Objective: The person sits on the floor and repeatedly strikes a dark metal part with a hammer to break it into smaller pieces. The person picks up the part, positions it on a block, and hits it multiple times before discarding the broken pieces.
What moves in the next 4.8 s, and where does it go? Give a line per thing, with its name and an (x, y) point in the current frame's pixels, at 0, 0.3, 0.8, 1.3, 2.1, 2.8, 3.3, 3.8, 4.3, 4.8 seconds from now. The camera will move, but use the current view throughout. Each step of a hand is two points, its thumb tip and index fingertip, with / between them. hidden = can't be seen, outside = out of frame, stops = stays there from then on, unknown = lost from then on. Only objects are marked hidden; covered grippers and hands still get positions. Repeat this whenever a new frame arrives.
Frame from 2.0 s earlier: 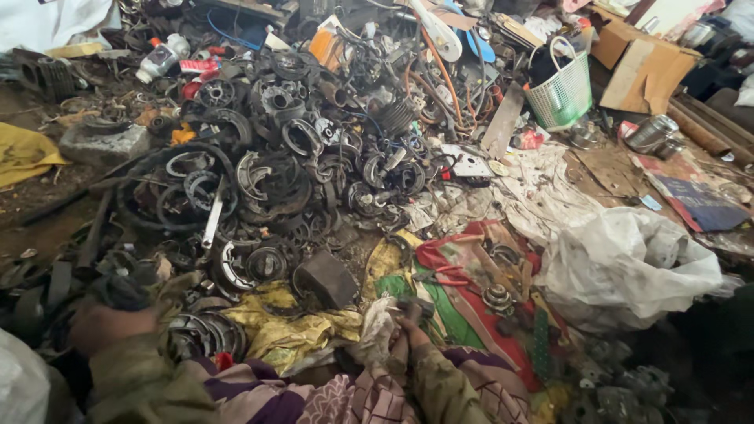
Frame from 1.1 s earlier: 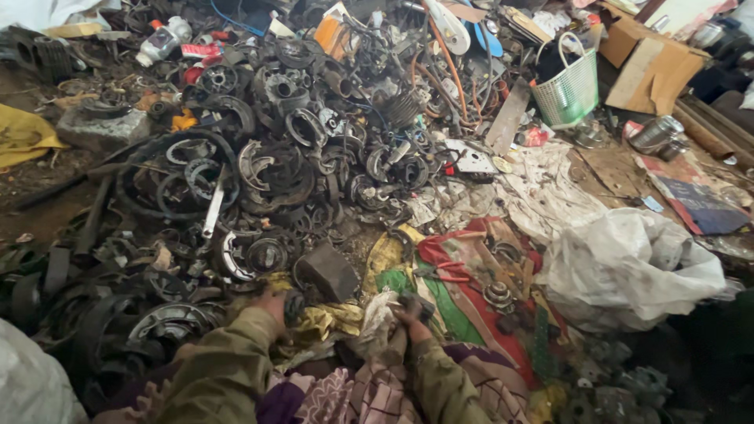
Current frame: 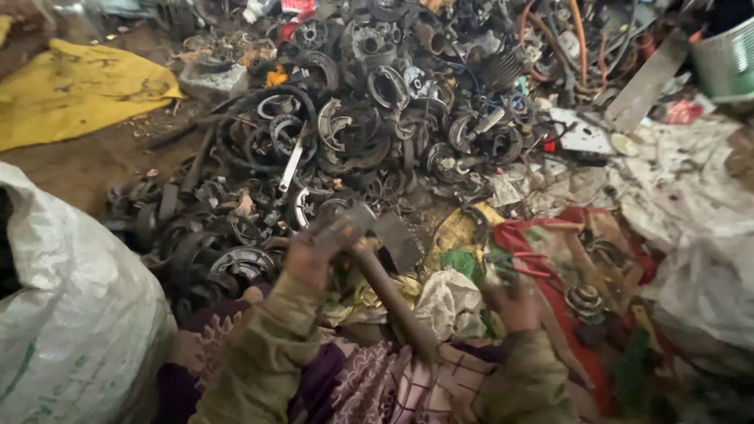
hammer with wooden handle: (371, 265) (393, 169) (401, 190) (410, 230) (422, 214) (412, 190) (393, 223) (411, 223) (408, 208) (437, 232)
left hand: (348, 228)/(350, 220) (365, 164)/(335, 130) (396, 179)/(380, 153) (409, 215)/(382, 184) (425, 213)/(411, 178) (412, 186)/(395, 160) (389, 222)/(360, 196) (382, 224)/(345, 204) (410, 216)/(389, 192) (441, 230)/(427, 197)
right hand: (491, 282)/(495, 270) (480, 277)/(478, 277) (468, 276)/(467, 277) (465, 278)/(464, 279) (463, 274)/(462, 275) (458, 275)/(457, 276) (454, 280)/(453, 281) (452, 279)/(454, 280) (449, 278)/(449, 278) (439, 282)/(468, 244)

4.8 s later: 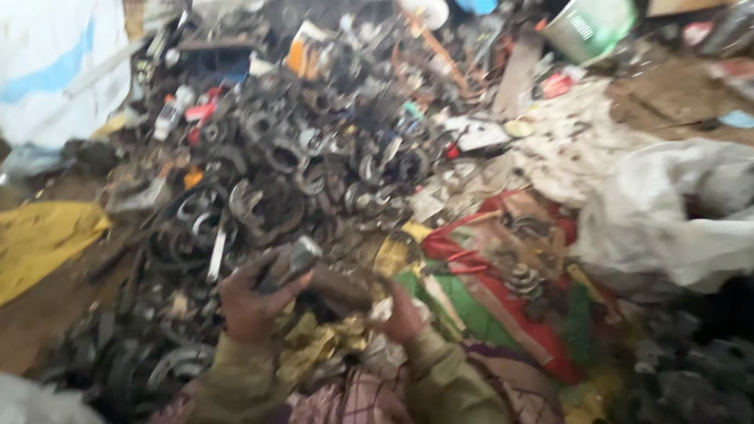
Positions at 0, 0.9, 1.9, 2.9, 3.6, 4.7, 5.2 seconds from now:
hammer with wooden handle: (320, 280) (459, 280) (339, 340) (319, 309) stops
olive green rag: (300, 309) (300, 309) (235, 303) (317, 326) hidden hidden hidden
dark gray cloth: hidden hidden (292, 280) (361, 294) (333, 324) (353, 342) (323, 329)
left hand: (307, 281)/(289, 254) (253, 319)/(238, 294) (233, 282)/(227, 266) (307, 331)/(290, 309) (313, 327)/(319, 324) (327, 327)/(336, 324) (270, 303)/(299, 304)
right hand: (362, 322)/(379, 275) (391, 292)/(403, 281) (385, 314)/(394, 294) (378, 324)/(371, 311) (372, 314)/(372, 294) (384, 343)/(375, 327) (341, 303)/(316, 299)

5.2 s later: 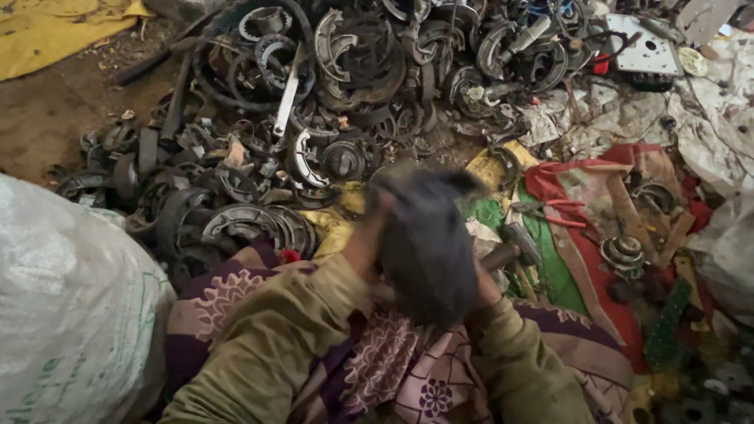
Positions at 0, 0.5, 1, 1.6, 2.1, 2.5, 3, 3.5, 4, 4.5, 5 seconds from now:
dark gray cloth: (426, 247) (406, 233) (421, 262) (363, 182) (376, 182) (386, 176) (428, 231) (429, 240) (427, 246) (422, 261) (415, 244)
curved metal brake shoe: (509, 164) (509, 164) (509, 164) (509, 164) (502, 178) (517, 163) hidden hidden hidden hidden hidden
left hand: (379, 201)/(398, 207) (386, 198)/(380, 195) (422, 234)/(407, 213) (340, 169)/(343, 161) (366, 179)/(366, 166) (373, 204)/(368, 175) (394, 212)/(404, 199) (407, 232)/(404, 202) (421, 286)/(412, 202) (409, 264)/(417, 203) (419, 250)/(412, 211)
right hand: (456, 226)/(420, 209) (473, 253)/(480, 232) (435, 279)/(448, 239) (489, 213)/(509, 189) (495, 200)/(518, 190) (527, 185)/(522, 181) (466, 253)/(464, 231) (456, 249)/(443, 234) (430, 270)/(424, 251) (439, 264)/(429, 251) (427, 272)/(421, 254)

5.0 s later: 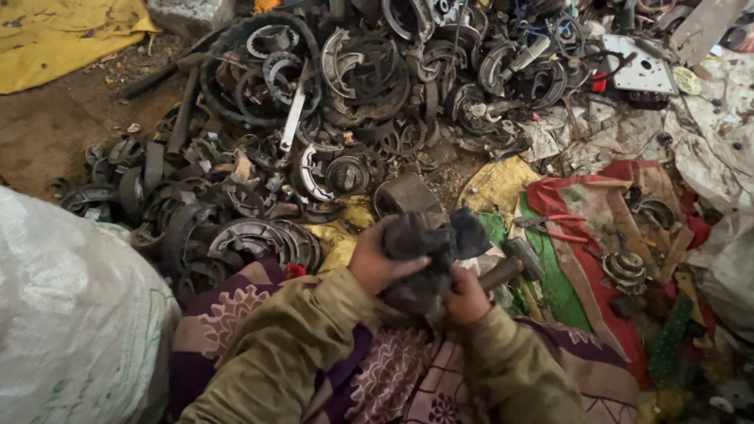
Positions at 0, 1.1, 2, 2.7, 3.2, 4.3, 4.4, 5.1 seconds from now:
hammer with wooden handle: (501, 272) (501, 272) (484, 277) (485, 277) (513, 264) (407, 222) (406, 223) (527, 195)
dark gray cloth: (424, 257) (407, 259) (391, 218) (394, 210) (392, 218) stops
left hand: (430, 265)/(422, 226) (407, 236)/(403, 223) (398, 227)/(381, 201) (398, 229)/(376, 199) (397, 224)/(382, 204) (400, 236)/(382, 206) stops
right hand: (435, 283)/(429, 266) (392, 306)/(420, 237) (498, 258)/(507, 254) (498, 250)/(491, 255) (536, 244)/(522, 248) (407, 258)/(431, 249) (407, 257)/(429, 247) (525, 238)/(510, 230)

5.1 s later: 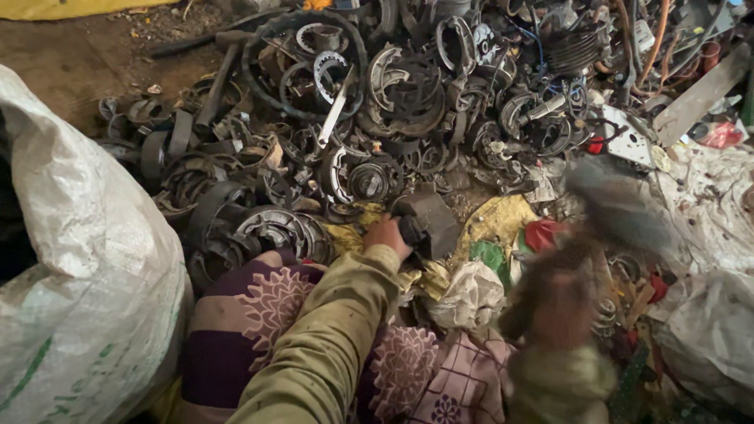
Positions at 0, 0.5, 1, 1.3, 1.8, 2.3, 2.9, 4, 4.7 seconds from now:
hammer with wooden handle: (589, 236) (451, 237) (532, 230) (458, 230) (516, 228) (622, 205) (487, 225) (498, 239) (441, 238)
right hand: (563, 271)/(545, 262) (451, 269)/(459, 292) (493, 259)/(496, 264) (458, 261)/(462, 281) (464, 259)/(470, 269) (577, 248)/(556, 242) (483, 255)/(479, 278) (473, 265)/(476, 259) (455, 263)/(461, 273)

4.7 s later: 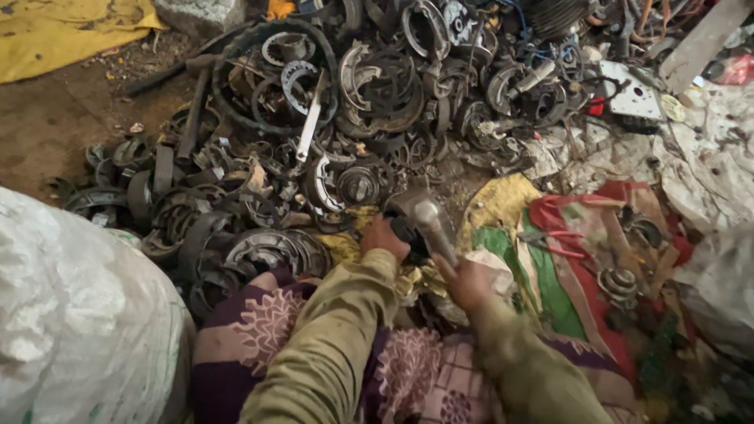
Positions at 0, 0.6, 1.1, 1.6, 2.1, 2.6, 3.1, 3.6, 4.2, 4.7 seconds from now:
hammer with wooden handle: (435, 233) (582, 238) (527, 213) (433, 232) (426, 233) (592, 233) (504, 207) (446, 224) (437, 228) (512, 226)
right hand: (453, 257)/(462, 265) (487, 269)/(483, 269) (505, 254)/(492, 269) (440, 260)/(449, 276) (435, 257)/(451, 265) (514, 258)/(503, 244) (497, 253)/(483, 265) (449, 249)/(454, 272) (447, 251)/(455, 271) (475, 252)/(476, 243)

